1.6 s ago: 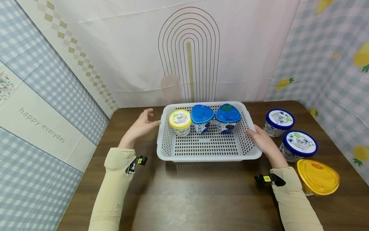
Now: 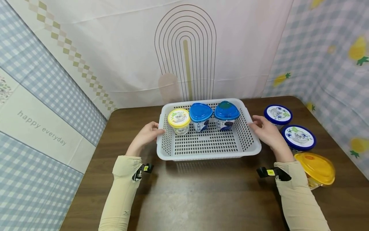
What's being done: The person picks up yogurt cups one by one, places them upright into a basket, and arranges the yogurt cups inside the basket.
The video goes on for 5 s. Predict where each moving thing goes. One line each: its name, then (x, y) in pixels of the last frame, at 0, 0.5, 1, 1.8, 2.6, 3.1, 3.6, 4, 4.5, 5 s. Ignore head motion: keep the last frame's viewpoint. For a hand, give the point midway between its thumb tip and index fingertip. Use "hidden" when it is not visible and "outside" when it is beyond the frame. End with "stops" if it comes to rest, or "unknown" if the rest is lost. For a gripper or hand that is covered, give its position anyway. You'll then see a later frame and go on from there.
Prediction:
mango yogurt cup with yellow triangular lid: (314, 170) (314, 170) (314, 170) (314, 170) (314, 170) (282, 164) (281, 164) (282, 166) (283, 166) (281, 159)
right hand: (252, 119) (255, 120) (257, 123) (268, 125) (291, 139) (288, 151) (285, 155) (282, 155) (281, 155) (283, 148)

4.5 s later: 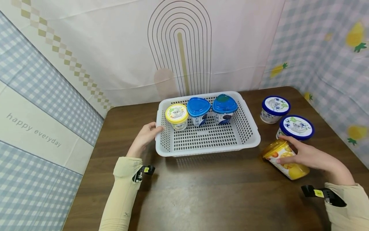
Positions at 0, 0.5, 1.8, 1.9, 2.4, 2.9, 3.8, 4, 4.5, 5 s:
mango yogurt cup with yellow triangular lid: (285, 160) (285, 153) (245, 106) (236, 106) (199, 110) (184, 123) (180, 131) stops
right hand: (280, 147) (282, 140) (249, 94) (240, 96) (198, 104) (184, 119) (181, 128) (181, 128) (182, 127) (191, 123)

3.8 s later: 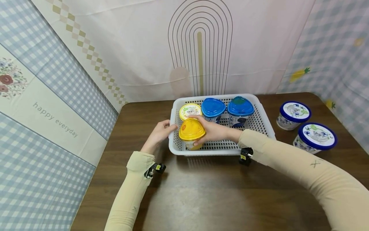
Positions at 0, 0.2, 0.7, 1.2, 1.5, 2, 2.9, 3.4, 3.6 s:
round white yogurt cup with blue-rimmed lid: (315, 139) (315, 139) (315, 139) (315, 139) (315, 139) (315, 139) (315, 139) (315, 139) (318, 131)
right hand: (193, 129) (193, 130) (195, 129) (203, 125) (215, 118) (257, 102) (314, 110) (319, 124) (319, 127)

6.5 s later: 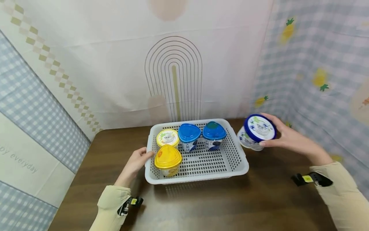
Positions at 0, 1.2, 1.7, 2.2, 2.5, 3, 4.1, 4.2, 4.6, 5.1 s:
round white yogurt cup with blue-rimmed lid: (257, 132) (203, 154) (199, 157) (198, 158) (197, 158) stops
right hand: (262, 128) (205, 151) (200, 153) (198, 155) (198, 155) (195, 154) (196, 153) (197, 152) (211, 140) (234, 117)

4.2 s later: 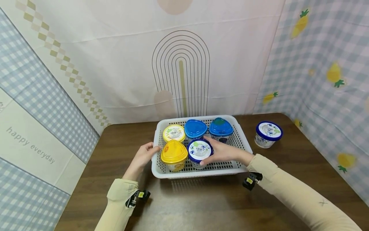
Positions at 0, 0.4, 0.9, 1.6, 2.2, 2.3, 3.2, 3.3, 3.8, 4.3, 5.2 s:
round white yogurt cup with blue-rimmed lid: (268, 134) (268, 134) (268, 134) (268, 134) (268, 134) (268, 134) (268, 133) (268, 133) (270, 129) (263, 116) (239, 128)
right hand: (203, 148) (218, 137) (241, 114) (275, 111) (277, 125) (277, 126) (274, 131) (274, 131) (276, 125) (269, 114) (244, 125)

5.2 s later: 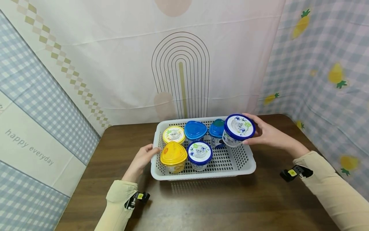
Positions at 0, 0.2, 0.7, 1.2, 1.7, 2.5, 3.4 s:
round white yogurt cup with blue-rimmed lid: (238, 130) (236, 134) (231, 143) (227, 150) (226, 151) stops
right hand: (244, 127) (241, 130) (236, 140) (231, 145) (230, 147) (230, 148) (229, 150)

